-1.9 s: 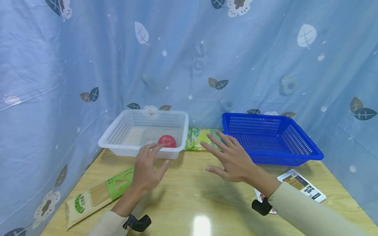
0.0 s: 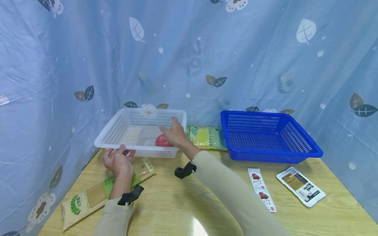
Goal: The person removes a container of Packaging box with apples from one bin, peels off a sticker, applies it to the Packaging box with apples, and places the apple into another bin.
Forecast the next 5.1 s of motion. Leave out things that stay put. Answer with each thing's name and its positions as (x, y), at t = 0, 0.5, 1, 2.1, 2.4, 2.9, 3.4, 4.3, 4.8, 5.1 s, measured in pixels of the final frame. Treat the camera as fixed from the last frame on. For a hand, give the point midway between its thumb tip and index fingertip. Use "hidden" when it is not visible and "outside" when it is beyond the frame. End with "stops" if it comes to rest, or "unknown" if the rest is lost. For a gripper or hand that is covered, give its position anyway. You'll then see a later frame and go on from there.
clear plastic box with a red apple: (157, 138) (157, 139) (154, 138) (156, 131) (161, 128) (171, 128) (183, 133) (199, 162) (204, 173) (204, 178)
right hand: (166, 121) (168, 124) (168, 129) (175, 120) (181, 116) (190, 114) (205, 122) (220, 150) (224, 163) (223, 168)

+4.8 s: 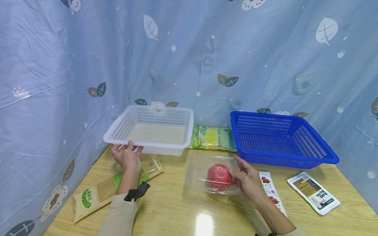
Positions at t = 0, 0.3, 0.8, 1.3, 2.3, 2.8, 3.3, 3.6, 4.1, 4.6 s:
left hand: (124, 141) (124, 141) (125, 143) (143, 149) (188, 168) (190, 169) stops
right hand: (233, 165) (232, 169) (232, 170) (244, 168) (267, 180) (268, 181) stops

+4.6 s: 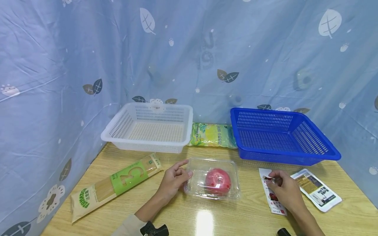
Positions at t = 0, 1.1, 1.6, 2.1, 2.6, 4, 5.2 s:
white fruit label sticker: (270, 180) (270, 178) (267, 174) (251, 163) (236, 161) (214, 172) (212, 174)
right hand: (271, 181) (275, 173) (270, 171) (253, 161) (237, 160) (214, 172) (213, 175)

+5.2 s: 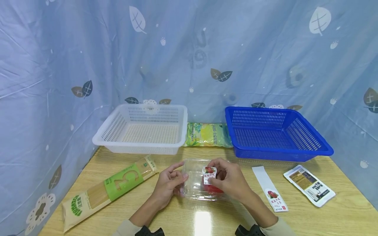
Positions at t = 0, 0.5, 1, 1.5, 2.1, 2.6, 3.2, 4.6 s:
right hand: (210, 176) (208, 176) (209, 173) (214, 170) (214, 171) (210, 169) (214, 167) (280, 144)

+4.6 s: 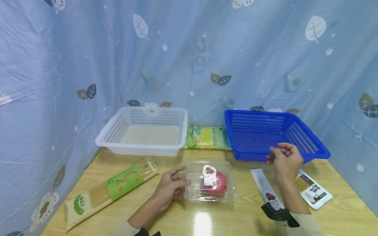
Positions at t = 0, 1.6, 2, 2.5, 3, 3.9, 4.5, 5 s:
clear plastic box with a red apple: (209, 181) (208, 180) (208, 180) (212, 174) (218, 157) (247, 137) (259, 127) (261, 134)
white fruit label sticker: (210, 176) (207, 175) (208, 174) (213, 168) (217, 151) (246, 130) (261, 122) (265, 130)
left hand: (189, 175) (187, 173) (186, 172) (190, 165) (194, 151) (224, 131) (241, 121) (248, 125)

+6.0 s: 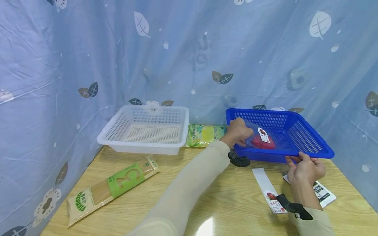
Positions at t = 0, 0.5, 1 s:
left hand: (249, 134) (242, 134) (237, 132)

